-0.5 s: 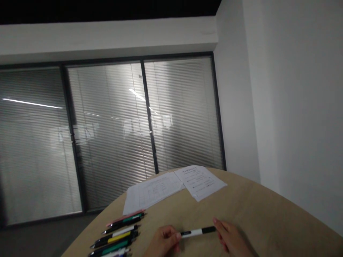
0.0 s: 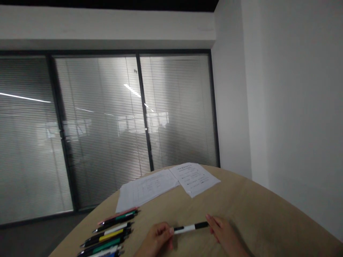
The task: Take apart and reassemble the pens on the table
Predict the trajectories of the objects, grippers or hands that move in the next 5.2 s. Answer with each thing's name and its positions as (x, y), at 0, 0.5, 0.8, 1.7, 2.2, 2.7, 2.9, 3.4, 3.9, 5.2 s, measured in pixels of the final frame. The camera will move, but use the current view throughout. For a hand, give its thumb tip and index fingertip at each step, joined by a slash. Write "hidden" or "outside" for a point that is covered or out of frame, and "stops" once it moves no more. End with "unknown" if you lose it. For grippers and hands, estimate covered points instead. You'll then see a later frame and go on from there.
white pen barrel: (186, 228) (183, 226) (183, 224) (182, 224) (183, 224) (182, 224) (183, 224) (182, 223) (183, 223) (174, 215)
black rubber pen grip: (202, 225) (197, 223) (198, 220) (197, 221) (198, 222) (198, 221) (198, 222) (198, 220) (198, 221) (188, 212)
metal cone pen tip: hidden hidden (206, 218) (206, 220) hidden hidden hidden (207, 218) hidden (214, 209)
left hand: (175, 227)/(171, 243) (173, 219)/(170, 243) (171, 217)/(170, 238) (172, 218)/(170, 238) (172, 218)/(171, 237) (173, 218)/(171, 237) (173, 218)/(171, 237) (173, 218)/(170, 236) (173, 218)/(171, 236) (162, 209)/(163, 228)
right hand: (205, 213)/(211, 234) (202, 221)/(205, 230) (201, 219)/(201, 219) (202, 221)/(202, 225) (204, 218)/(207, 231) (206, 214)/(206, 230) (205, 216)/(208, 230) (203, 220)/(202, 217) (204, 217)/(207, 230) (212, 211)/(212, 214)

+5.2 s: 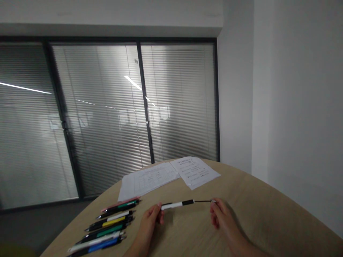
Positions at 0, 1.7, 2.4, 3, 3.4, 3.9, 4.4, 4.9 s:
thin ink refill: (202, 201) hidden (193, 213) (192, 211) (186, 206) (190, 220) stops
metal cone pen tip: (213, 201) hidden (207, 207) (207, 206) (216, 199) (213, 200) (211, 203) (208, 206)
small metal spring: hidden hidden hidden hidden (210, 199) (208, 201) (206, 204) (198, 225)
left hand: (163, 200)/(163, 217) (164, 218)/(168, 215) (175, 227)/(181, 218) (174, 218)/(177, 223) (173, 214)/(174, 220) (176, 225)/(179, 230) (176, 227)/(179, 230) (188, 241)/(189, 231)

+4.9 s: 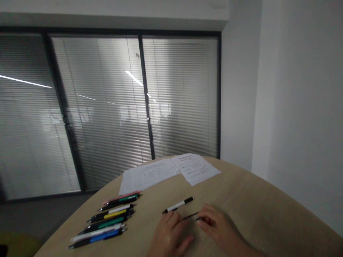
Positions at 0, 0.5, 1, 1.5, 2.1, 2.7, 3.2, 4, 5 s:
white pen barrel: (177, 206) (177, 206) (177, 206) (177, 206) (177, 206) (177, 206) (178, 207) (186, 213) (175, 194)
black rubber pen grip: (188, 200) (188, 200) (188, 200) (188, 200) (188, 200) (188, 200) (190, 203) (200, 211) (211, 191)
metal cone pen tip: (208, 201) (205, 204) (202, 207) (200, 211) (200, 207) (210, 208) stops
left hand: (188, 235)/(189, 225) (186, 225)/(187, 229) (168, 202)/(169, 211) (157, 205)/(159, 209) (157, 207)/(161, 206) (165, 215)/(168, 212) (166, 209)/(167, 211) (170, 213)/(171, 216) (162, 203)/(162, 205)
right hand: (197, 221)/(197, 227) (196, 223)/(196, 229) (203, 210)/(200, 215) (203, 214)/(197, 216) (203, 210)/(196, 208) (215, 206)/(211, 208) (215, 209)/(210, 208) (209, 214)/(201, 211) (216, 194)/(212, 193)

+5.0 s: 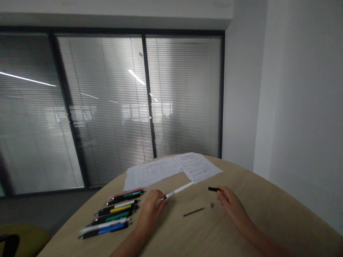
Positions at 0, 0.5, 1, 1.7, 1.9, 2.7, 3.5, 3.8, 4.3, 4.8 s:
white pen barrel: (178, 190) (173, 183) (175, 185) (172, 191) (174, 194) (172, 193) (168, 200) (166, 197) (168, 194) (205, 226)
black rubber pen grip: (213, 189) (213, 190) (216, 197) stops
left hand: (165, 198)/(165, 201) (161, 195)/(160, 197) (162, 197)/(161, 199) (162, 195)/(162, 196) (162, 194)/(162, 195) (163, 188)/(162, 188) (165, 186)/(165, 184) (162, 182)/(164, 181) (159, 175)/(160, 175) (187, 198)/(188, 200)
right hand: (218, 192)/(214, 190) (219, 193)/(215, 190) (217, 194)/(215, 193) (217, 200)/(214, 196) (217, 199)/(214, 196) (217, 199)/(213, 195) (218, 200)/(214, 195) (218, 201)/(214, 195) (220, 201)/(214, 193) (211, 225)/(201, 220)

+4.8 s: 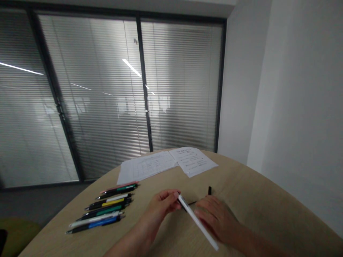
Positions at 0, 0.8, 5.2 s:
white pen barrel: (197, 221) (209, 212) hidden
left hand: (180, 193)/(181, 195) (186, 226)/(190, 218) unknown
right hand: (204, 218)/(194, 214) (205, 215)/(202, 217) (195, 200)/(190, 202)

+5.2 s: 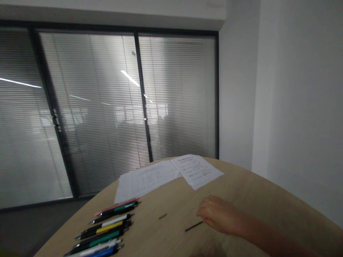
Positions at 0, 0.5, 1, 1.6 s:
thin ink refill: (195, 226) (193, 217) (207, 200) (204, 198)
right hand: (205, 218)/(199, 220) (203, 220)/(200, 222) (221, 192)/(217, 200) (216, 189)/(217, 200)

